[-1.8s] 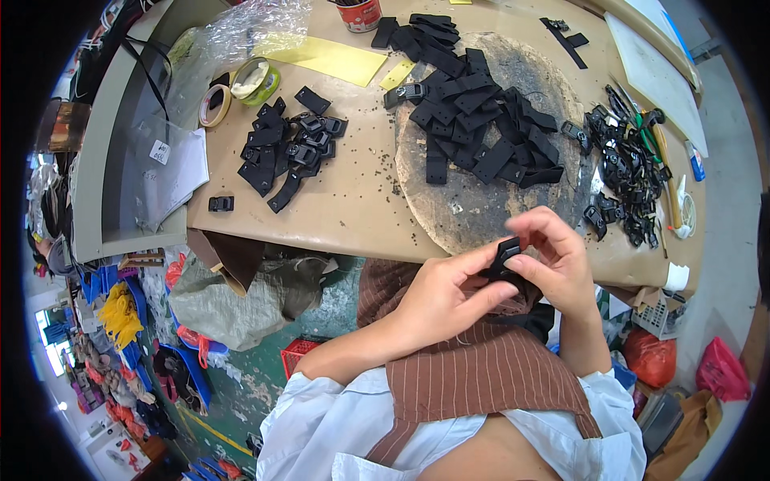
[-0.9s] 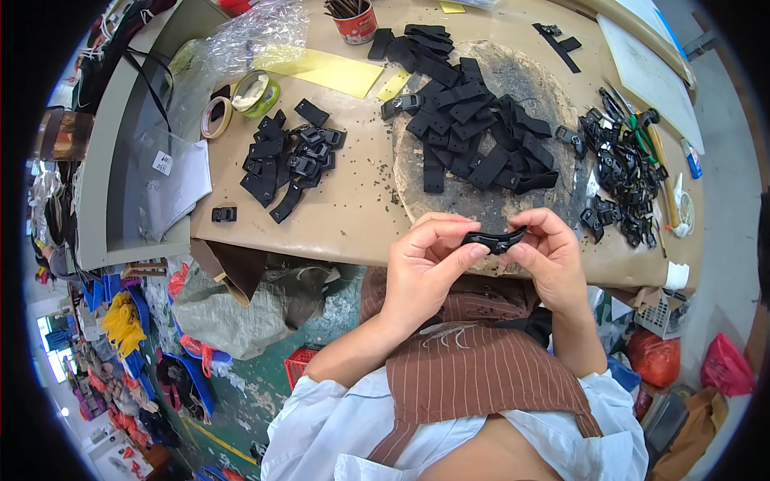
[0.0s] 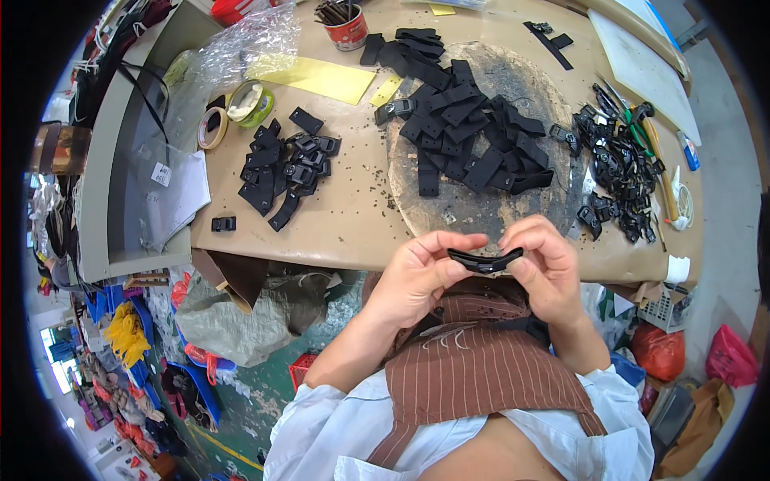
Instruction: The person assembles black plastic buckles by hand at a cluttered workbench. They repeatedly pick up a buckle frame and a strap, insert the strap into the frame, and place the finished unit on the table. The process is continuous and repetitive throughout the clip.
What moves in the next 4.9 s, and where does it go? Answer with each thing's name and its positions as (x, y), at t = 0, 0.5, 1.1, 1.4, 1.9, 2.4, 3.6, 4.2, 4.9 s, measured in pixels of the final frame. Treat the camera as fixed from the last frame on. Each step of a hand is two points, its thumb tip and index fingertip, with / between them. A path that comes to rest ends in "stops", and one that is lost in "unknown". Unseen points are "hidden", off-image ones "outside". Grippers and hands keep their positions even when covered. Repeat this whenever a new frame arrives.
black buckle with strap: (486, 261) (343, 179) hidden hidden hidden hidden hidden hidden hidden
black plastic buckle: (565, 138) (565, 138) (493, 245) (496, 264) (500, 241) (486, 290) (515, 251) (507, 274) (510, 266)
black fabric strap: hidden hidden hidden hidden hidden hidden (453, 167) (491, 226) (508, 252)
left hand: (461, 260)/(465, 246) (320, 185)/(321, 173) (496, 253)/(499, 225) (486, 260)/(497, 254) (477, 258)/(474, 248) (480, 287)/(486, 275) (446, 176)/(446, 164) (478, 238)/(489, 222) (493, 271)/(506, 250)
right hand: (510, 261)/(508, 252) (556, 181)/(558, 159) (521, 234)/(517, 219) (503, 291)/(501, 250) (478, 285)/(488, 269) (498, 301)/(487, 267) (532, 274)/(539, 244) (521, 291)/(537, 274) (515, 274)/(522, 255)

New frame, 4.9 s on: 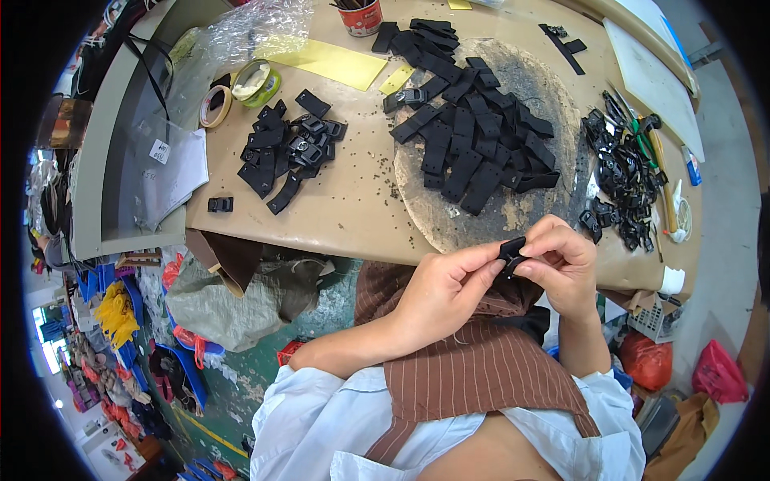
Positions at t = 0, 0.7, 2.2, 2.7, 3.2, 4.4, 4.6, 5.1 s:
black plastic buckle: (511, 263) (504, 265) (505, 245) (481, 244) (266, 146) hidden hidden hidden
black fabric strap: (511, 249) (501, 262) (514, 238) (488, 243) (263, 142) hidden hidden hidden
black plastic buckle: (590, 225) (590, 225) (590, 225) (590, 225) (594, 224) (475, 260) (474, 261) (472, 275)
left hand: (495, 267)/(509, 247) (493, 281)/(497, 260) (482, 247)/(482, 240) (454, 235)/(464, 227) (266, 143)/(254, 138) (493, 261)/(494, 270) (486, 263)/(494, 262) (474, 276)/(484, 265)
right hand: (517, 272)/(525, 253) (506, 277)/(504, 256) (529, 246)/(528, 229) (504, 253)/(508, 239) (598, 235)/(604, 216) (490, 287)/(501, 274) (488, 274)/(497, 262) (491, 288)/(494, 258)

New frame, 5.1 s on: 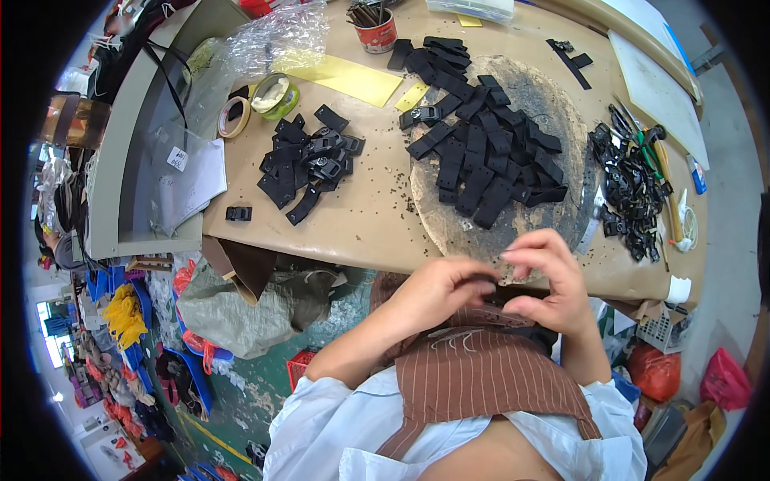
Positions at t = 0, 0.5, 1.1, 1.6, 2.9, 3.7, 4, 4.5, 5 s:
black plastic buckle: (484, 286) (505, 321) (506, 276) (510, 267) (514, 281) (516, 242) (511, 247) (517, 258) (502, 242)
black fabric strap: (430, 141) (430, 141) (432, 131) (510, 229) (517, 269) (506, 242) (506, 243) (515, 255) (504, 241)
left hand: (486, 287)/(496, 276) (491, 321)/(483, 324) (429, 136)/(422, 126) (492, 236)/(504, 223) (510, 304)/(520, 276) (482, 249)/(486, 231) (486, 252)/(489, 234) (496, 280)/(497, 252) (497, 249)/(494, 226)
right hand: (503, 298)/(505, 269) (507, 333)/(503, 317) (526, 295)/(533, 275) (524, 286)/(543, 269) (522, 285)/(527, 260) (541, 243)/(535, 232) (537, 245)/(531, 231) (539, 252)/(537, 234) (529, 255)/(526, 234)

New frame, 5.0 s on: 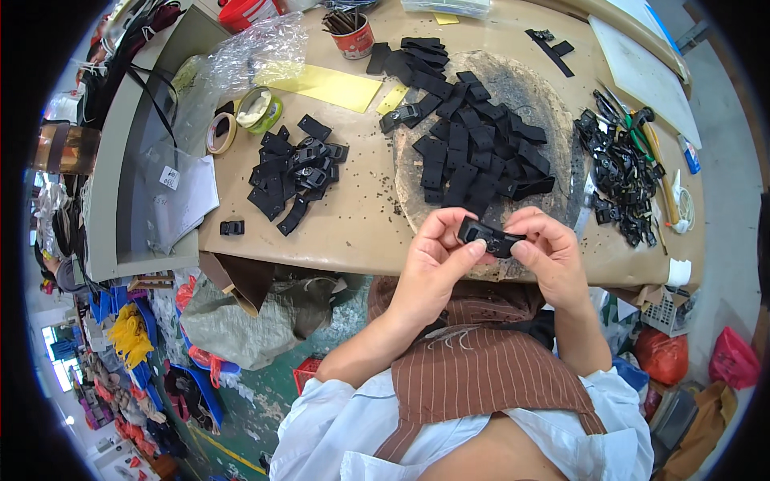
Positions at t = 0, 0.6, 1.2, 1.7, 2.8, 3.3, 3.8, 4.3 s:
black plastic buckle: (487, 238) (494, 249) (492, 257) (471, 249) (366, 167) stops
black fabric strap: (491, 237) (494, 246) (494, 255) (474, 248) (360, 169) stops
black plastic buckle: hidden hidden hidden hidden (572, 173) (492, 263) (469, 253) (486, 291)
left hand: (483, 245)/(479, 223) (476, 256)/(473, 234) (475, 263)/(474, 251) (458, 243)/(459, 235) (493, 239)/(487, 206) (483, 259)/(486, 244) (475, 254)/(467, 231) (480, 290)/(486, 277)
right hand: (516, 249)/(512, 228) (519, 250)/(517, 228) (519, 247)/(513, 242) (509, 251)/(500, 244) (577, 187)/(575, 170) (505, 276)/(502, 245) (485, 283)/(496, 270) (504, 301)/(492, 270)

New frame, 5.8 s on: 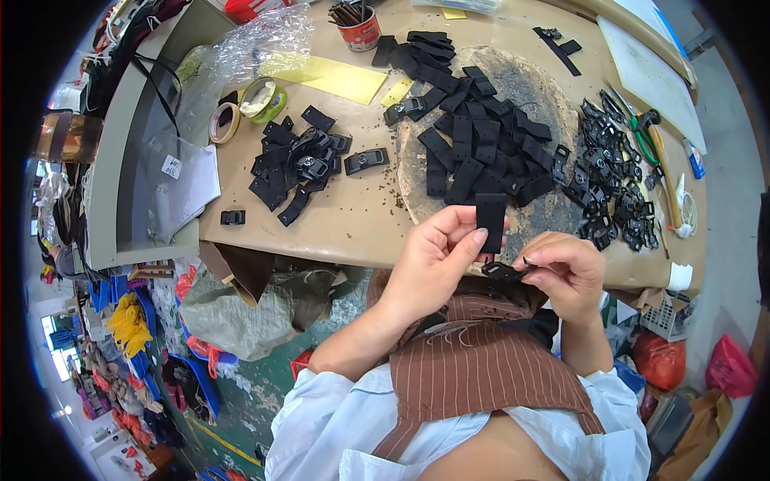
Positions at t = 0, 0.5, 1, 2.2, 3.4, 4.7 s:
black plastic buckle: (505, 272) (507, 271) (514, 267) (507, 240) (321, 138) hidden
black fabric strap: (490, 222) (496, 225) (512, 251) (507, 235) (315, 139) hidden
black plastic buckle: (559, 162) (559, 162) (559, 162) (559, 162) (563, 149) (492, 259)
left hand: (482, 231)/(493, 215) (482, 242)/(493, 222) (500, 267)/(514, 240) (486, 243)/(482, 226) (309, 158)/(292, 146) (483, 258)/(486, 246)
right hand: (520, 279)/(529, 258) (522, 284)/(527, 270) (523, 271)/(528, 252) (529, 245)/(528, 233) (567, 156)/(567, 141) (491, 283)/(496, 246)

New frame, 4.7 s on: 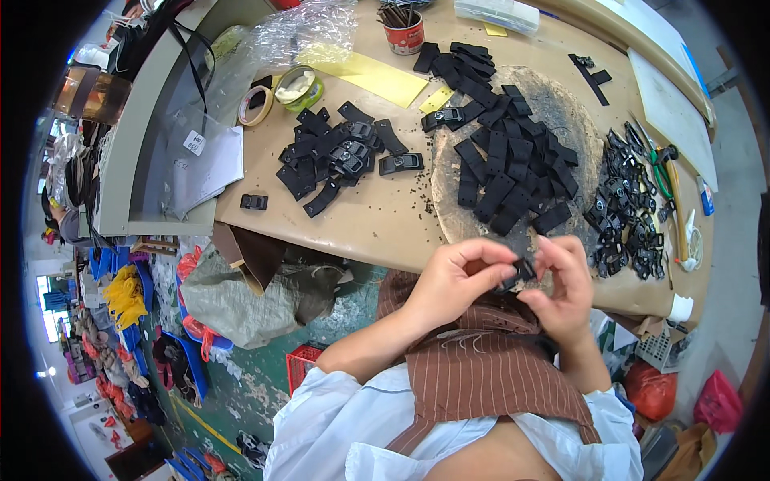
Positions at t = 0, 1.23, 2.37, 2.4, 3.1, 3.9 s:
black plastic buckle: (517, 273) (537, 275) (531, 272) (530, 273) (525, 271) (532, 258)
black fabric strap: (468, 185) (437, 156) (531, 257) (532, 258) (532, 263) (532, 254)
left hand: (506, 271)/(510, 260) (460, 166)/(458, 167) (520, 272)/(532, 250) (520, 270)/(533, 248) (517, 286)/(523, 264) (507, 264)/(513, 253)
right hand: (513, 296)/(523, 261) (549, 294)/(558, 271) (539, 281)/(548, 263) (538, 281)/(547, 263) (536, 272)/(535, 244) (552, 261)/(548, 249)

